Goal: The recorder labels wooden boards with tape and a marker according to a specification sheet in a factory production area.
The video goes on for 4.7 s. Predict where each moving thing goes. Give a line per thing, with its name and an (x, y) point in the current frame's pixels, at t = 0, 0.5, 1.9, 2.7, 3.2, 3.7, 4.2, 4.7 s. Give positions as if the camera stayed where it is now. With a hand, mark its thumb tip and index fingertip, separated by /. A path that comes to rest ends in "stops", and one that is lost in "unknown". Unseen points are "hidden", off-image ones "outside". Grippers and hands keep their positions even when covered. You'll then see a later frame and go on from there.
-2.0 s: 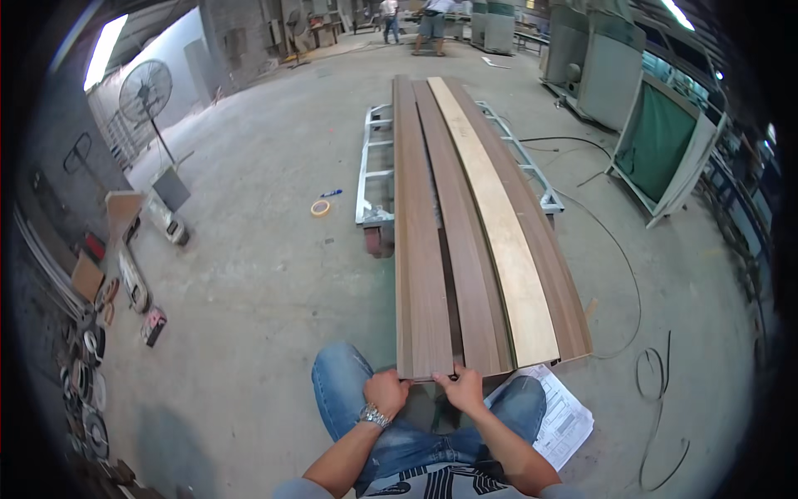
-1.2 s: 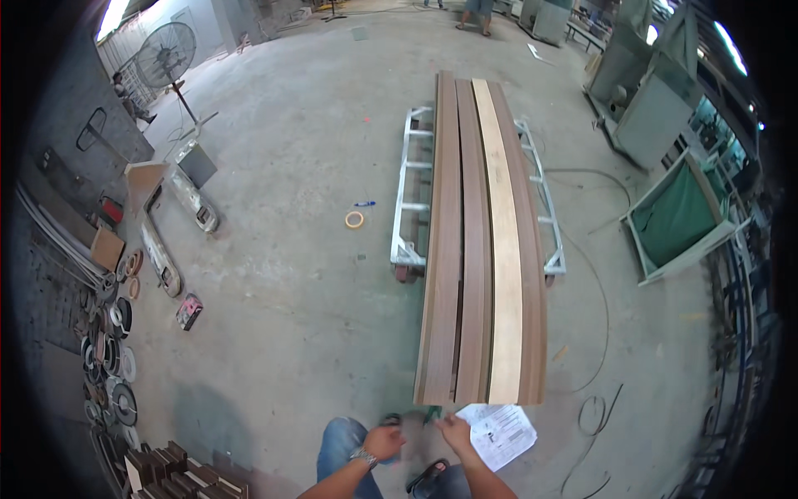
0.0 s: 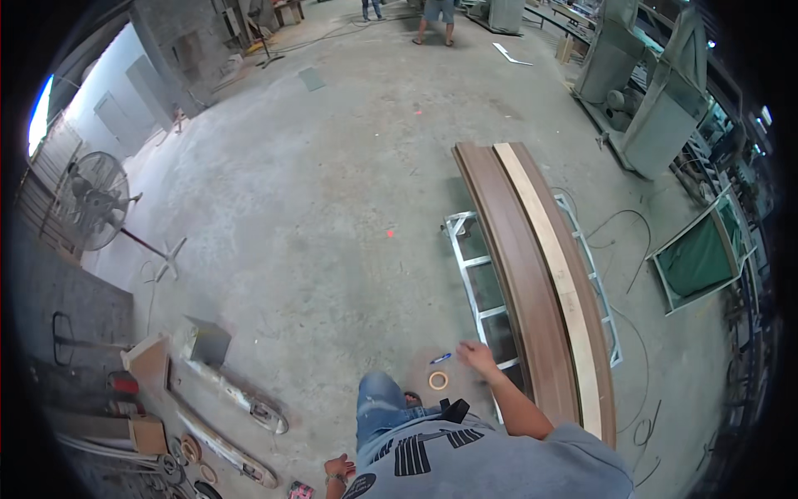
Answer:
long brown wooden board: (520, 281) (520, 281) (484, 160) (495, 163) (504, 183) (500, 221) (484, 251) (501, 263)
left hand: (346, 454)/(346, 458) (338, 244)/(340, 250) (465, 163)/(461, 169) (460, 156)/(460, 165) (460, 154)/(459, 150) (472, 147)/(464, 150) (464, 152)/(455, 150) (474, 133)/(463, 137)
right hand: (459, 350)/(463, 345) (483, 319)/(483, 327) (478, 157)/(487, 162) (476, 160)/(483, 163) (487, 187)/(495, 188) (480, 228)/(474, 236) (479, 222)/(472, 224) (492, 231)/(485, 234)

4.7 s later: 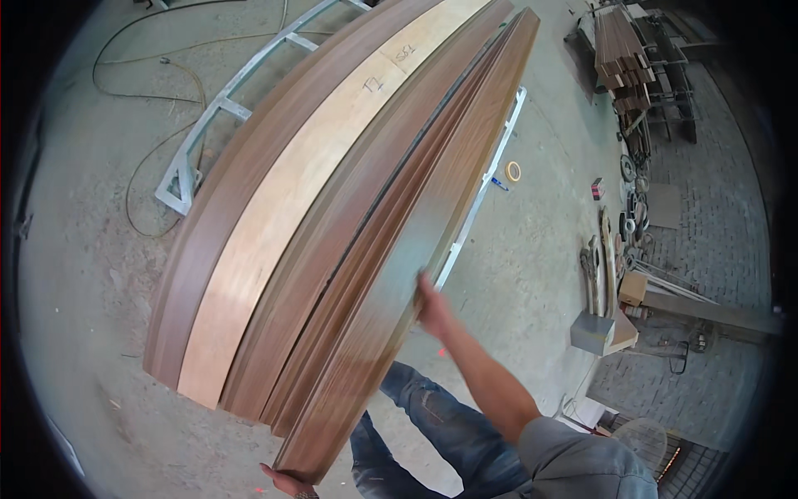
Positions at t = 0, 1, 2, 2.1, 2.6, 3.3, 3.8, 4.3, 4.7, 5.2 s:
long brown wooden board: (439, 218) (384, 177) (405, 212) (419, 229) (449, 267) (454, 281) (426, 280) (419, 290) (434, 227) (506, 118)
left hand: (262, 462)/(277, 460) (200, 467)/(221, 465) outside outside outside (308, 496)/(315, 492) (323, 440)/(327, 436) (331, 419)/(324, 416) (341, 429)/(339, 430) (529, 322)/(520, 322)
right hand: (423, 274)/(407, 280) (391, 205)/(371, 233) (405, 292)/(378, 300) (419, 310)/(391, 318) (453, 332)/(426, 338) (464, 294)/(443, 297) (512, 346)/(515, 337) (519, 369)/(518, 367) (553, 357)/(551, 356) (564, 337)/(560, 335)

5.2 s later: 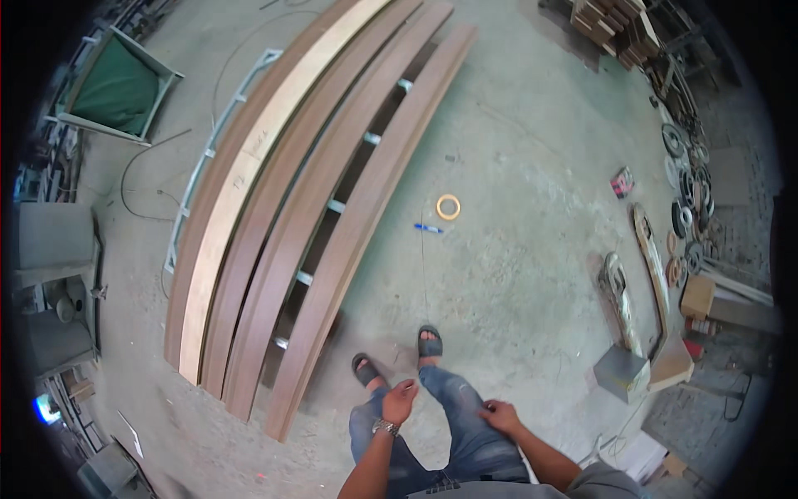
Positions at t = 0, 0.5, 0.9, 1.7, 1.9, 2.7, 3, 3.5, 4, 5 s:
white printed specification sheet: hidden outside outside outside outside (377, 4) (378, 6) outside outside (532, 6)
left hand: (414, 388)/(411, 385) (396, 228)/(394, 232) (397, 180)/(397, 193) (437, 20)/(432, 29) (394, 15)/(382, 23) (368, 35)/(357, 56) (366, 35)/(355, 53) (368, 31)/(360, 50) (471, 25)/(471, 31) (512, 64)/(513, 71)
right hand: (478, 412)/(484, 405) (562, 285)/(560, 287) (571, 174)/(575, 179) (558, 16)/(560, 21) outside outside outside/(376, 0) outside outside outside

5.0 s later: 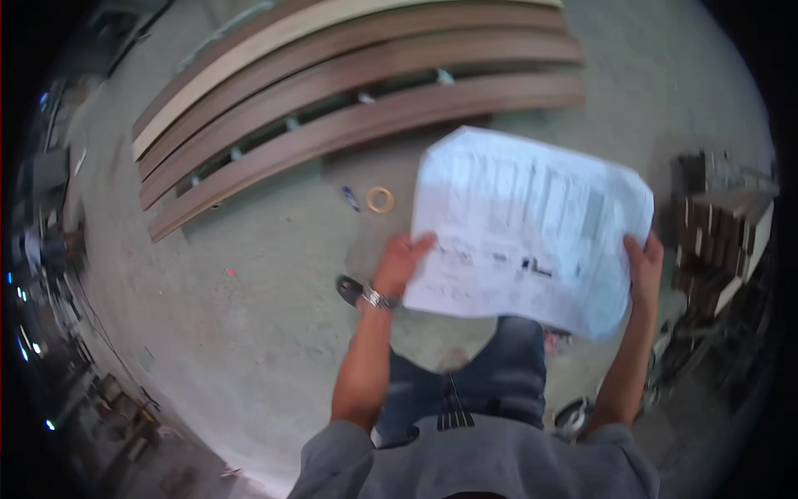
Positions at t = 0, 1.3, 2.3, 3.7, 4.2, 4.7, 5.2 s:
white printed specification sheet: (530, 231) (82, 237) (50, 273) (72, 238) (80, 250) (122, 320) (138, 363)
left hand: (434, 238)/(438, 240) (74, 247)/(78, 240) (46, 260)/(51, 251) (72, 189)/(75, 187) (80, 197)/(84, 194) (105, 263)/(108, 256) (156, 337)/(164, 335)
right hand: (628, 238)/(628, 224) (118, 205)/(123, 194) (62, 262)/(64, 256) (90, 273)/(95, 269) (97, 289)/(102, 285) (148, 354)/(154, 353) (146, 366)/(144, 363)

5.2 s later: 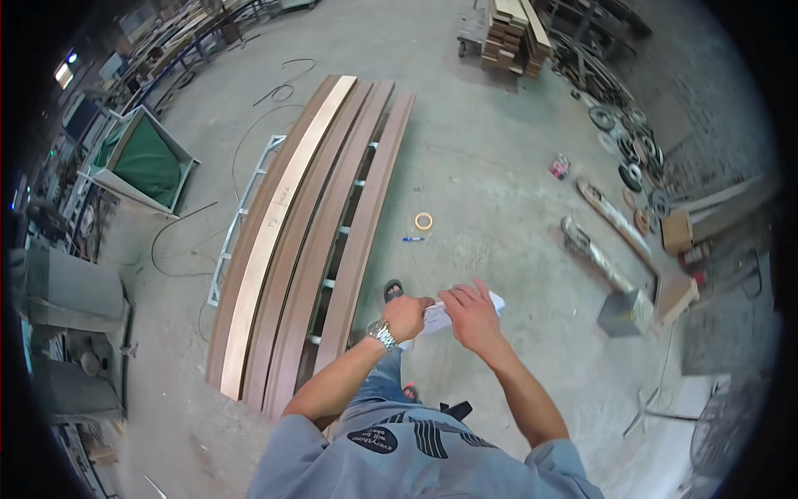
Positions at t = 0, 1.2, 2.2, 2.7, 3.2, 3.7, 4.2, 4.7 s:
white printed specification sheet: (441, 317) (431, 147) (401, 201) (399, 200) (408, 176) (392, 197) (403, 185) (403, 185)
roll of beige masking tape: (423, 221) (423, 221) (425, 219) (417, 226) (383, 128) (377, 187) (393, 207) (403, 206)
left hand: (426, 319)/(429, 305) (444, 187)/(442, 190) (426, 229)/(421, 230) (415, 240)/(409, 240) (370, 126)/(364, 126) (364, 198)/(362, 198) (387, 226)/(384, 226) (401, 227)/(393, 219)
right hand: (450, 310)/(444, 296) (441, 141)/(436, 138) (431, 196)/(425, 192) (431, 195)/(427, 192) (413, 197)/(408, 192) (418, 193)/(417, 189) (394, 209)/(385, 210) (399, 205)/(391, 210)

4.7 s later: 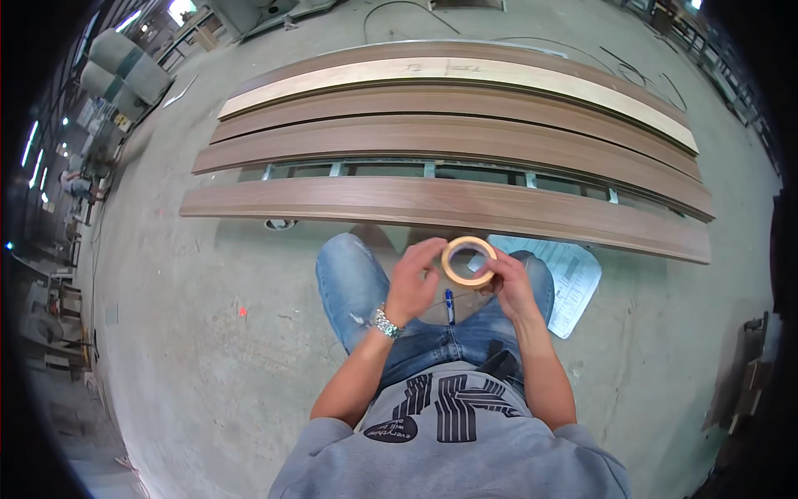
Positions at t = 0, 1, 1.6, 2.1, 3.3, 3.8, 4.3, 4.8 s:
roll of beige masking tape: (469, 261) (439, 270) (439, 279) (443, 293) (419, 197) (426, 204) (422, 199) (419, 198)
left hand: (432, 270)/(446, 246) (445, 292)/(446, 269) (450, 297)/(452, 274) (454, 297)/(450, 282) (464, 197)/(452, 187) (464, 187)/(459, 190) (458, 190)/(454, 187) (460, 183)/(456, 184)
right hand: (490, 258)/(479, 245) (455, 279)/(460, 261) (462, 279)/(463, 278) (460, 278)/(463, 282) (483, 198)/(489, 200) (498, 203)/(508, 199) (470, 221)/(479, 196) (475, 222)/(494, 196)

